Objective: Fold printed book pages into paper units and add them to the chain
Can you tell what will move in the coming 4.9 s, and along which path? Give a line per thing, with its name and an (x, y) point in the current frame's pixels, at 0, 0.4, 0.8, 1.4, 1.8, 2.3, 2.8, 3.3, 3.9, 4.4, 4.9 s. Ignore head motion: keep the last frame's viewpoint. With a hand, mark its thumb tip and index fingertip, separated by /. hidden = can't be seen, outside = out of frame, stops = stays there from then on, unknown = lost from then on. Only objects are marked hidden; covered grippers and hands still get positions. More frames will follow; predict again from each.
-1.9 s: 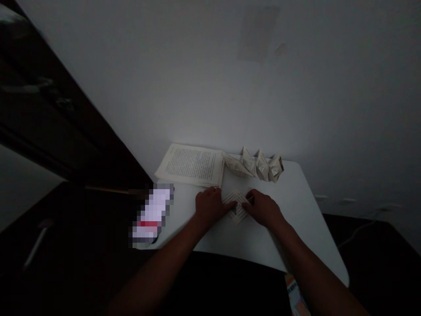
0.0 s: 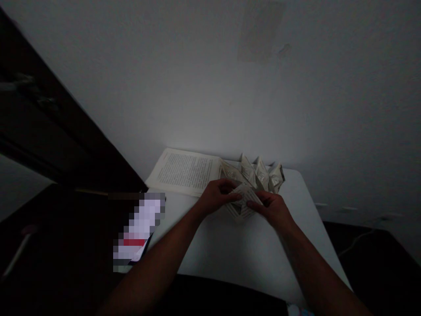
folded printed book page: (242, 201) (244, 201) (240, 204) (238, 205) (243, 205) (247, 206) (252, 205) (249, 209) (244, 217) (241, 222) (238, 222)
left hand: (243, 198)/(237, 192) (243, 209)/(240, 200) (242, 209)/(232, 196) (238, 207)/(229, 194) (241, 208)/(238, 206) (242, 211)/(239, 214) (242, 207)/(234, 213) (242, 209)/(237, 209) (241, 207)/(239, 205) (241, 205)/(239, 206) (240, 201)/(236, 207)
right hand: (248, 204)/(246, 199) (245, 208)/(246, 203) (245, 210)/(246, 203) (253, 209)/(245, 199) (251, 207)/(250, 205) (246, 210)/(247, 204) (252, 209)/(250, 199) (249, 214)/(247, 204) (245, 221)/(245, 214) (242, 224)/(242, 218) (244, 211)/(243, 219)

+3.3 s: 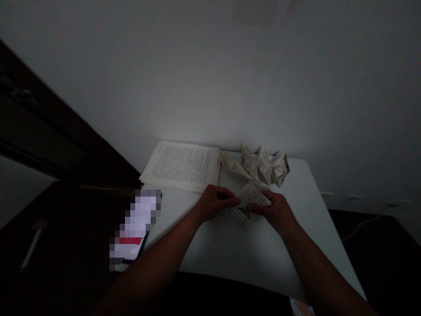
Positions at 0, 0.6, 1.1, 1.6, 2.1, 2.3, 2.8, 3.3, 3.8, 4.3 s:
folded printed book page: (249, 204) (243, 212) (241, 217) (238, 217) (241, 222) (240, 222) (243, 222) (245, 223) (239, 224) (242, 214)
left hand: (241, 204)/(237, 204) (240, 202)/(239, 200) (241, 200)/(239, 201) (239, 195)/(236, 201) (241, 193)/(229, 202) (240, 192)/(229, 202) (243, 192)/(232, 202) (244, 193)/(231, 203) (245, 195)/(238, 204) (243, 202)/(234, 197)
right hand: (249, 208)/(248, 197) (245, 216)/(245, 208) (242, 219)/(242, 213) (243, 206)/(243, 214) (251, 204)/(256, 227) (249, 202)/(255, 227) (259, 206)/(261, 229) (267, 209)/(265, 230) (243, 214)/(244, 206) (250, 210)/(249, 205)

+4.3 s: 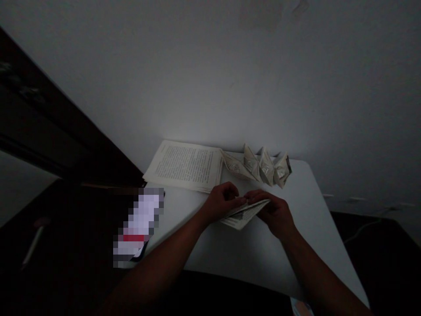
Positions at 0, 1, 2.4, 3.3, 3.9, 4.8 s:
folded printed book page: (244, 213) (255, 206) (251, 193) (248, 185) (249, 186) (246, 190)
left hand: (246, 202)/(237, 197) (239, 201)/(238, 194) (237, 201)/(237, 194) (232, 192)/(228, 194) (233, 191)/(226, 198) (239, 197)/(229, 186)
right hand: (253, 209)/(252, 204) (269, 188)/(262, 181) (264, 204)/(266, 198) (268, 194)/(267, 195) (264, 194)/(264, 197) (262, 196)/(269, 202)

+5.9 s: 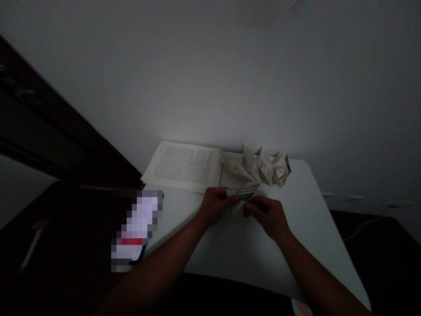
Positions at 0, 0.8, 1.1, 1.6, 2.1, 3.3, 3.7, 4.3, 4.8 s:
folded printed book page: (241, 198) (241, 198) (240, 198) (239, 197) (237, 195) (242, 202) (242, 203) (243, 204) (244, 207)
left hand: (240, 198)/(239, 199) (242, 200)/(237, 203) (240, 198)/(237, 201) (239, 196)/(237, 197) (237, 194)/(235, 196) (244, 202)/(240, 205) (244, 203)/(245, 204) (245, 205)/(243, 208) (247, 207)/(244, 208)
right hand: (246, 205)/(247, 207) (244, 207)/(246, 214) (242, 208)/(243, 214) (241, 211)/(242, 217) (238, 213)/(241, 222) (248, 202)/(251, 210) (250, 202)/(250, 208) (255, 199)/(252, 201) (258, 197)/(256, 199)

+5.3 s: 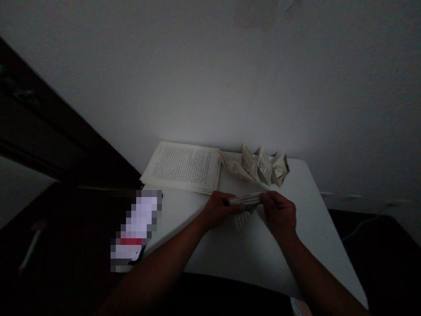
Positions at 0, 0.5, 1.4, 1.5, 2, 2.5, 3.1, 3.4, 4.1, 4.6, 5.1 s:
folded printed book page: (245, 207) (241, 223) (243, 235) (243, 235) (241, 232) (242, 225) (246, 220) (247, 213) (247, 210) (245, 208) (248, 205)
left hand: (247, 209)/(245, 210) (249, 208)/(246, 214) (250, 215)/(244, 222) (250, 214)/(243, 223) (249, 214)/(239, 223) (247, 209)/(240, 218) (247, 207)/(242, 214) (245, 203)/(240, 212) (243, 197)/(238, 211) (241, 194)/(232, 210) (243, 207)/(244, 198)
right hand: (261, 194)/(259, 198) (251, 201)/(250, 207) (247, 206)/(252, 218) (247, 206)/(252, 218) (249, 206)/(253, 217) (249, 207)/(253, 217) (251, 204)/(255, 216) (252, 202)/(252, 212) (252, 202)/(253, 214) (252, 202)/(254, 216) (253, 198)/(254, 210)

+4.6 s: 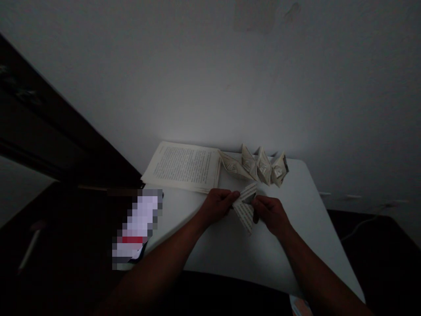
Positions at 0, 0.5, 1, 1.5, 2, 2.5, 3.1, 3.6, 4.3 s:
folded printed book page: (245, 207) (249, 204) (246, 202) (243, 210) (243, 219) (241, 223) (245, 201) (242, 199) (246, 197)
left hand: (241, 193)/(232, 209) (244, 206)/(244, 198) (244, 199)/(238, 204) (243, 199)/(243, 201) (245, 202)/(244, 206) (246, 206)/(245, 209) (238, 194)/(239, 191) (236, 191)/(236, 185) (244, 200)/(241, 191)
right hand: (252, 201)/(254, 215) (253, 197)/(254, 209) (253, 199)/(253, 205) (248, 201)/(247, 202) (249, 201)/(247, 202) (247, 203)/(247, 204) (264, 192)/(266, 191) (261, 195)/(261, 191) (259, 196)/(259, 189)

